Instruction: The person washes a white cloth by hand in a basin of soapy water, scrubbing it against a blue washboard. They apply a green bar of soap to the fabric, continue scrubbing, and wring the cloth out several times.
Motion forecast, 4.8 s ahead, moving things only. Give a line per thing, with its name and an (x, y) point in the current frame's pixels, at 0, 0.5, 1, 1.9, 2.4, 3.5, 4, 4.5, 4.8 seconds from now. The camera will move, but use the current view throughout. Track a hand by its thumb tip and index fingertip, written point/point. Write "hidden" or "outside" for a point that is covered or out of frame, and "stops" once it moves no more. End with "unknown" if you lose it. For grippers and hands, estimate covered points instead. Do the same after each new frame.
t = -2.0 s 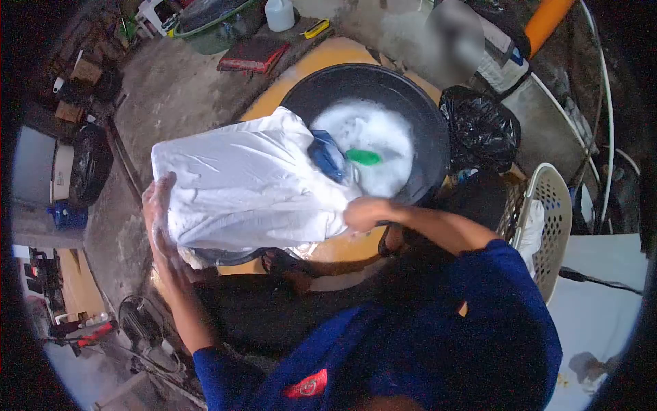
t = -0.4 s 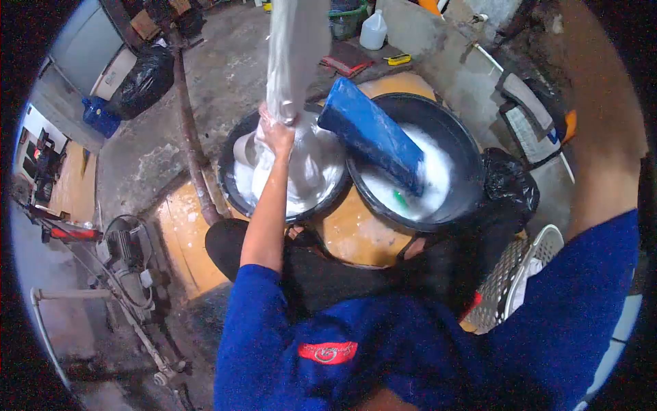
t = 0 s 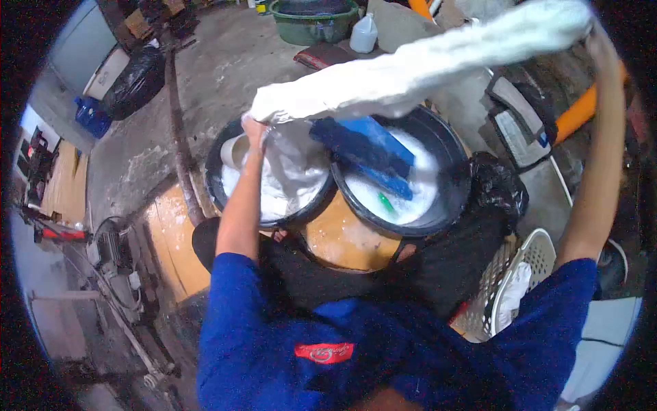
white cloth: (375, 87) (346, 125) (328, 96) (362, 71) (362, 107) (407, 111) (421, 125) (433, 137) (439, 144)
left hand: (270, 111)/(267, 108) (359, 78)/(355, 61) (333, 143)/(290, 118) outside (369, 35)/(364, 22) (285, 22)/(280, 15) unknown

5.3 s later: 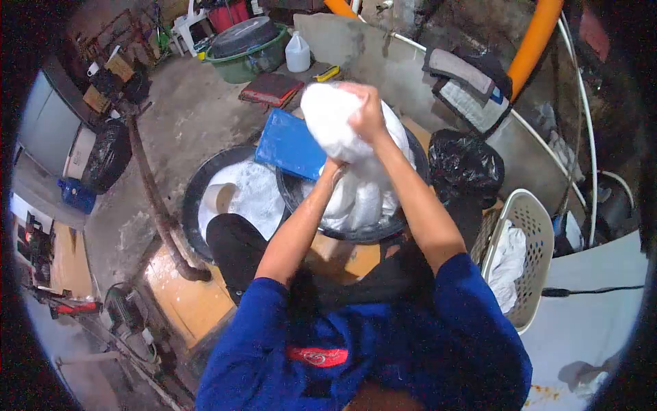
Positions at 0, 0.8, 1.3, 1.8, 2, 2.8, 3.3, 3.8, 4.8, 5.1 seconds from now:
white cloth: (351, 149) (354, 140) (346, 145) (352, 164) (363, 162) (349, 170) (358, 135) (360, 139) (378, 131) (383, 127)
left hand: (371, 145)/(358, 121) (362, 141)/(366, 121) (357, 136)/(358, 120) (357, 148)/(352, 129) (367, 154)/(364, 139) (368, 165)/(354, 135) (374, 131)/(367, 108) (370, 143)/(370, 124) (372, 120)/(355, 101) (369, 133)/(372, 116)
right hand: (354, 105)/(351, 86) (365, 110)/(359, 95) (366, 111)/(349, 115) (360, 134)/(380, 125) (369, 134)/(383, 125) (388, 126)/(388, 127) (376, 99)/(382, 77) (377, 119)/(358, 113) (372, 124)/(370, 111) (389, 110)/(384, 94)

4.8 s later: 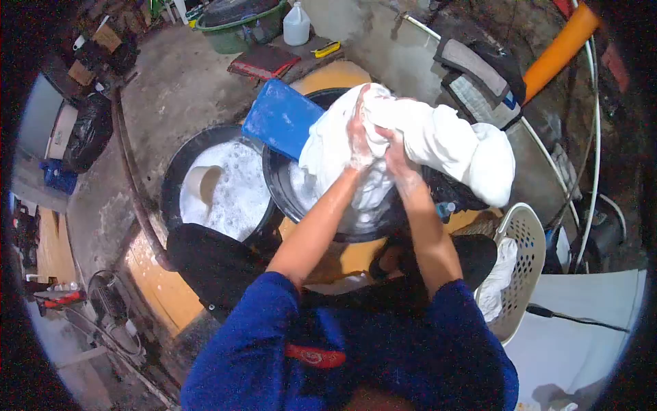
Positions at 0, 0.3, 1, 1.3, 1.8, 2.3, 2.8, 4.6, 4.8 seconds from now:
white cloth: (390, 134) (396, 128) (358, 155) (377, 148) (373, 120) (377, 126) (389, 152) (352, 148) (352, 140)
left hand: (385, 120)/(365, 92) (377, 131)/(382, 110) (372, 166)/(362, 139) (380, 154)/(373, 130) (385, 152)/(378, 120) (384, 129)/(377, 111) (365, 157)/(352, 124) (345, 185)/(355, 180) (344, 173)/(351, 178)
right hand: (384, 124)/(382, 108) (408, 111)/(404, 91) (380, 125)/(385, 124) (378, 142)/(385, 127) (386, 116)/(363, 114) (355, 152)/(355, 143) (366, 138)/(362, 123) (355, 165)/(344, 156) (367, 158)/(348, 150)

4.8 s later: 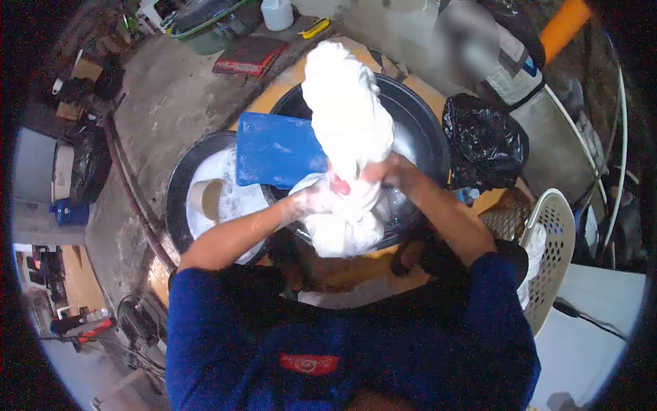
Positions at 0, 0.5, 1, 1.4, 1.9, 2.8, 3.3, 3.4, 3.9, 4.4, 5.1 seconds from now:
white cloth: (347, 149) (344, 151) (365, 148) (364, 144) (360, 132) (407, 154) (376, 110) (368, 116) (363, 137) (358, 128) (376, 114)
left hand: (345, 185)/(354, 188) (368, 133)/(357, 107) (375, 200)/(333, 150) (347, 177)/(322, 139) (353, 162)/(364, 128) (380, 151)/(338, 121) (366, 165)/(370, 136) (360, 169)/(364, 145) (366, 137)/(362, 112) (374, 117)/(363, 83) (339, 64)/(288, 55)
right hand: (364, 180)/(340, 170) (366, 171)/(353, 172) (351, 150)/(346, 138) (337, 178)/(334, 153) (362, 137)/(357, 111) (374, 146)/(380, 124) (380, 110)/(367, 100) (377, 111)/(364, 103) (388, 160)/(374, 157) (338, 154)/(338, 124) (333, 109)/(339, 82)

